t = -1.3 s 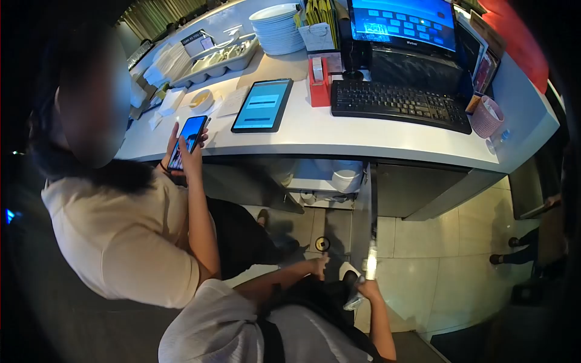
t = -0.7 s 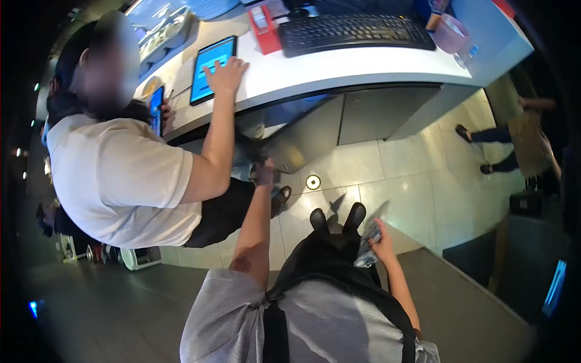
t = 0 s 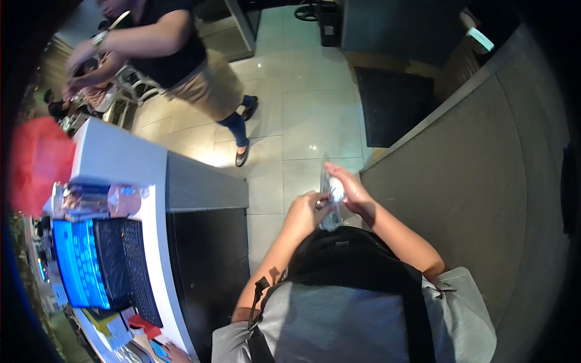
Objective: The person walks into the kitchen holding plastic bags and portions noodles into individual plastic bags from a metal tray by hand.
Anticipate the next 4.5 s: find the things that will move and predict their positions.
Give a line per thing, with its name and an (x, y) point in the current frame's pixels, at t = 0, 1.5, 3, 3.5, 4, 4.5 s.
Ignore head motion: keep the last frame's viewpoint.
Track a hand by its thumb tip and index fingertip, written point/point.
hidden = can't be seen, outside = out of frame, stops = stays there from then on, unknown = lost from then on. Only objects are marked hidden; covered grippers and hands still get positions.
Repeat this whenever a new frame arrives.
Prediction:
pack of clear plastic bags with blue print: (331, 200) (417, 27) (516, 76) (524, 92) (544, 137) (553, 168)
left hand: (329, 206)/(326, 194) (412, 24)/(415, 26) (517, 76)/(517, 78) (525, 93)/(524, 92) (546, 139)/(545, 136) (557, 168)/(557, 169)
right hand: (332, 172)/(325, 166) (423, 26)/(421, 31) (548, 101)/(548, 103) unknown

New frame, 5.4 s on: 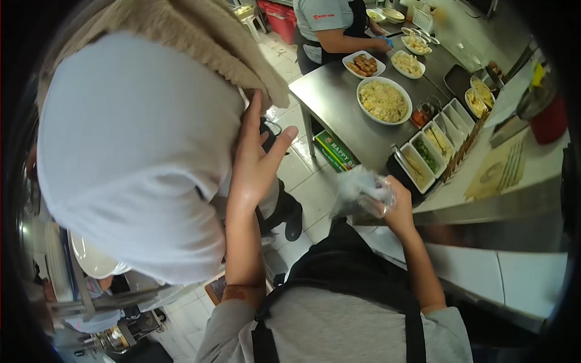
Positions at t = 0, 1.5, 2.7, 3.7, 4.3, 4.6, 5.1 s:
pack of clear plastic bags with blue print: (365, 193) (326, 84) (288, 46) (255, 10) outside outside outside
left hand: (296, 132)/(260, 96) (269, 90)/(268, 88) (263, 116)/(264, 118) (245, 2)/(246, 2) outside outside outside
right hand: (364, 198)/(376, 188) (324, 88)/(334, 84) (285, 45)/(290, 45) (258, 9)/(259, 7) outside outside outside

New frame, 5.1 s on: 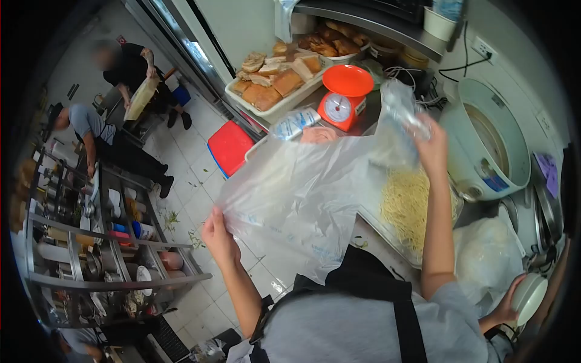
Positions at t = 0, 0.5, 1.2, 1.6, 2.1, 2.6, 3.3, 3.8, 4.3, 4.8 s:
pack of clear plastic bags with blue print: (402, 113) (285, 100) (303, 111) stops
single clear plastic bag: (292, 200) (272, 152) (257, 128) (295, 132) (390, 122) (377, 137) (373, 152) (351, 118) (354, 109) (354, 115)
handful of yellow noodles: hidden hidden hidden hidden hidden (412, 187) (454, 112) (463, 126) (420, 169) (481, 130)
left hand: (216, 206)/(226, 211) (255, 177)/(264, 177) (245, 146)/(246, 147) (273, 127)/(270, 126) (344, 137)/(365, 131) (342, 143)/(356, 120) (341, 163)/(350, 148) (327, 127)/(331, 115) (335, 113)/(341, 95) (338, 113)/(346, 96)
right hand: (407, 125)/(413, 115) (293, 105)/(287, 102) (268, 129)/(275, 113) (319, 156)/(314, 147) (374, 173)/(387, 152) (405, 195)/(417, 179) (496, 49)/(499, 46) (488, 104)/(496, 100) (421, 168)/(432, 153) (497, 226)/(512, 216)

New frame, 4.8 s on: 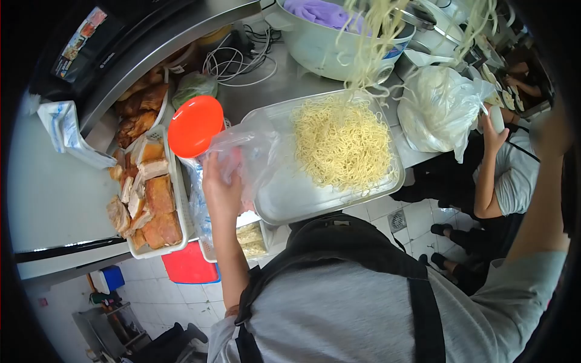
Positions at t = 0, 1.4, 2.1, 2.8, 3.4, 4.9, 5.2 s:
single clear plastic bag: (245, 156) (281, 155) (277, 152) (278, 167) (277, 174) (282, 170) (272, 179)
handful of yellow noodles: (374, 36) (286, 156) (274, 148) (283, 164) (275, 171) (283, 173) (271, 183)
left hand: (232, 173)/(217, 151) (269, 169)/(255, 137) (273, 176)/(259, 140) (257, 182)/(237, 147) (264, 183)/(244, 143) (201, 209)/(187, 202) (262, 180)/(251, 177)
right hand: (476, 121)/(472, 91) (298, 164)/(292, 139) (270, 164)/(268, 156) (317, 141)/(320, 132) (285, 158)/(268, 154) (313, 167)/(309, 154) (304, 146)/(301, 142)

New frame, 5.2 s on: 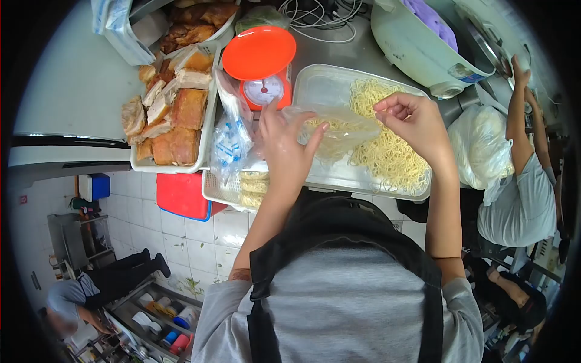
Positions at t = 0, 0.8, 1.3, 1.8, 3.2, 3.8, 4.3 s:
single clear plastic bag: (334, 132) (329, 128) (333, 125) (331, 132) (253, 31) (249, 31) (247, 32)
handful of yellow noodles: (332, 136) (329, 128) (332, 126) (329, 130) (248, 50) (244, 52) (243, 53)
left hand: (322, 130)/(311, 122) (308, 143)/(302, 101) (318, 145)/(312, 92) (306, 145)/(315, 96) (241, 13)/outside outside (232, 1)/outside
right hand: (382, 116)/(379, 111) (343, 108)/(351, 102) (356, 124)/(359, 121) (349, 105)/(337, 105) (330, 109)/(326, 92) (377, 156)/(368, 147) (398, 115)/(393, 106)

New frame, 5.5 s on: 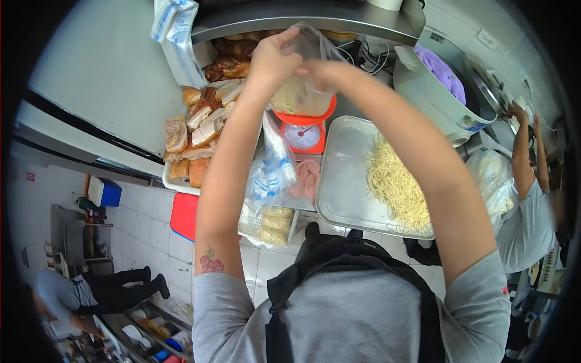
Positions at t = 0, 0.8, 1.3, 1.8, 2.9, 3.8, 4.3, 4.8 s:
handful of yellow noodles: (300, 98) (301, 81) (303, 88) (304, 93) stops
few strands of yellow noodles: hidden hidden hidden hidden hidden (464, 102) (396, 76) (307, 63)
left hand: (294, 58)/(294, 33) (280, 53)/(274, 31) unknown
right hand: (307, 73)/(293, 70) (295, 3)/(293, 3) unknown

